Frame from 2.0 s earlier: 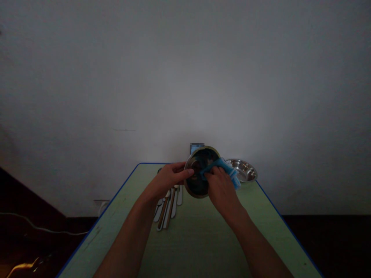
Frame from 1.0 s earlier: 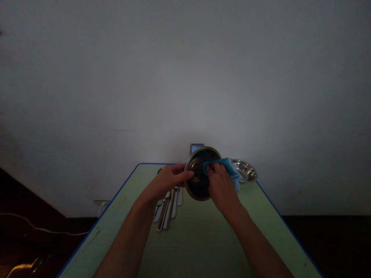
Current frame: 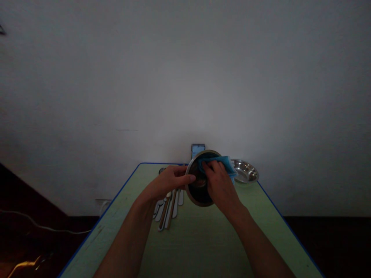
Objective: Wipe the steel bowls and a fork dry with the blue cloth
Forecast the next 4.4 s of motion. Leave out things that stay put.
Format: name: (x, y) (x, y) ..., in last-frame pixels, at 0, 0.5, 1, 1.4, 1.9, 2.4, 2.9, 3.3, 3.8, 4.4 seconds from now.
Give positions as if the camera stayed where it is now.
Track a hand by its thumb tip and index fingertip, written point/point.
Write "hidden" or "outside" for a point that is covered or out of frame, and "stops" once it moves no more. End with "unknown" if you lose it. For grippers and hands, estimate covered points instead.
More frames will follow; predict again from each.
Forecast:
blue cloth: (219, 164) (215, 163) (213, 162) (209, 163) (208, 165) (208, 170) (209, 171) (211, 172) (214, 172) (216, 172)
right hand: (210, 175)/(202, 163) (207, 177)/(197, 165) (206, 179)/(194, 167) (202, 182)/(191, 174) (201, 184)/(191, 182) (201, 189)/(188, 186) (202, 190)/(190, 188) (205, 191)/(193, 190) (208, 188)/(198, 190) (209, 187)/(201, 188)

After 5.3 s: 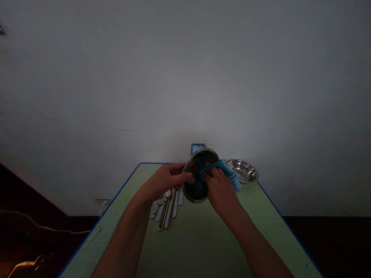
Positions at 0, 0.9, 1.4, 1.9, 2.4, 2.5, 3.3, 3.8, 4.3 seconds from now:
blue cloth: (222, 169) (222, 166) (220, 165) (218, 163) (215, 164) (214, 164) (209, 167) stops
left hand: (193, 175)/(198, 170) (194, 176)/(198, 171) (193, 176)/(198, 173) (193, 176)/(197, 174) (193, 176)/(195, 178) (192, 175)/(194, 178) (191, 174)/(193, 177) (190, 173)/(192, 175) (190, 173)/(193, 173)
right hand: (210, 181)/(203, 176) (212, 176)/(204, 165) (211, 176)/(203, 163) (209, 175)/(200, 163) (207, 179)/(196, 167) (207, 180)/(195, 168) (202, 186)/(189, 176) (201, 190)/(187, 181) (202, 187)/(190, 178)

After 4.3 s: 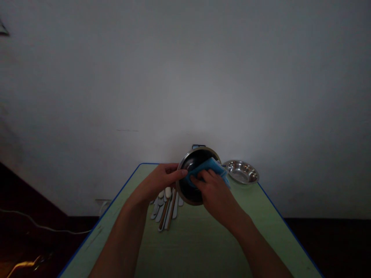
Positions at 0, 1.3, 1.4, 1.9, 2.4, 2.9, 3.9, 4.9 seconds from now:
blue cloth: (209, 168) (218, 164) (219, 165) (220, 169) (218, 170) (214, 171) (205, 170) (209, 164)
right hand: (201, 187)/(189, 177) (209, 178)/(201, 163) (209, 178)/(202, 164) (209, 182)/(202, 174) (208, 186)/(199, 179) (207, 189)/(197, 187) (195, 188)/(183, 182) (202, 182)/(189, 169)

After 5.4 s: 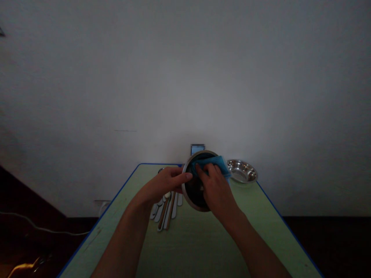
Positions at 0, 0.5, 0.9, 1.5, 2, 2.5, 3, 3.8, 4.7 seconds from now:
steel bowl: (202, 181) (202, 181) (202, 179) (202, 178) (201, 177) (202, 175) (200, 174) (201, 173) (204, 176)
blue cloth: (214, 164) (218, 165) (222, 167) (224, 171) (223, 172) (220, 174) (211, 174) (205, 171) (208, 164)
left hand: (194, 176)/(193, 182) (194, 176)/(194, 182) (195, 176)/(197, 179) (193, 176)/(197, 176) (193, 175)/(197, 173) (193, 174)/(197, 168) (191, 173)/(195, 169) (189, 173)/(193, 171) (192, 173)/(196, 175)
right hand: (205, 178)/(196, 164) (210, 178)/(201, 163) (212, 177)/(205, 165) (213, 182)/(206, 177) (212, 185)/(206, 182) (210, 191)/(200, 188) (205, 192)/(193, 188) (197, 188)/(185, 180) (200, 182)/(187, 171)

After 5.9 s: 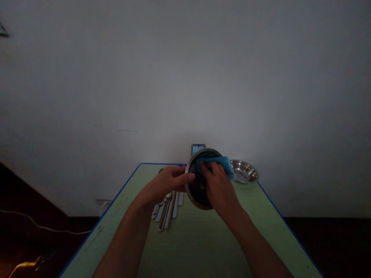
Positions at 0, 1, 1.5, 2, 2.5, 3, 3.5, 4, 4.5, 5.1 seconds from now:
blue cloth: (218, 164) (223, 169) (225, 174) (223, 179) (215, 184) (209, 189) (205, 199) (205, 201) (204, 195) (203, 193)
left hand: (195, 177)/(196, 181) (197, 178)/(199, 180) (198, 178)/(200, 177) (196, 178)/(200, 174) (196, 180)/(198, 176) (196, 180)/(198, 179) (196, 181)/(197, 181) (197, 181)/(200, 176) (194, 180)/(201, 172) (194, 178)/(199, 170)
right hand: (210, 177)/(199, 161) (212, 179)/(205, 166) (212, 184)/(206, 178) (210, 189)/(204, 186) (206, 196)/(199, 197) (203, 200)/(194, 201) (199, 201)/(189, 201) (199, 201)/(188, 204) (198, 195)/(187, 198) (197, 196)/(189, 199)

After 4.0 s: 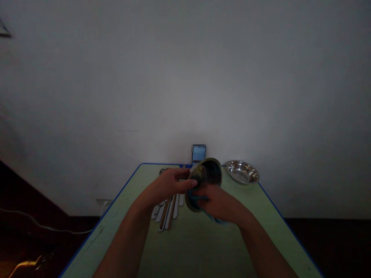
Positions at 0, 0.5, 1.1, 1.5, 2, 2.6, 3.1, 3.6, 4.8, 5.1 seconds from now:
steel bowl: (203, 185) (205, 182) (205, 180) (203, 179) (204, 178) (205, 177) (206, 177) (207, 178) (204, 178) (203, 177)
blue cloth: (206, 202) (205, 196) (203, 194) (205, 189) (203, 189) (206, 178) (209, 170) (212, 167) (215, 164) (217, 166)
left hand: (198, 183)/(201, 178) (195, 182)/(202, 173) (195, 180)/(200, 172) (194, 178)/(199, 170) (193, 182)/(199, 171) (193, 178)/(198, 172) (194, 177)/(197, 177) (196, 179)/(198, 181) (196, 178)/(198, 180) (196, 180)/(200, 176)
right hand: (200, 203)/(189, 205) (199, 196)/(188, 199) (198, 198)/(190, 200) (198, 198)/(188, 197) (196, 195)/(185, 194) (195, 190)/(184, 177) (198, 184)/(191, 168) (201, 179)/(195, 164) (208, 177)/(198, 163) (209, 176)/(201, 164)

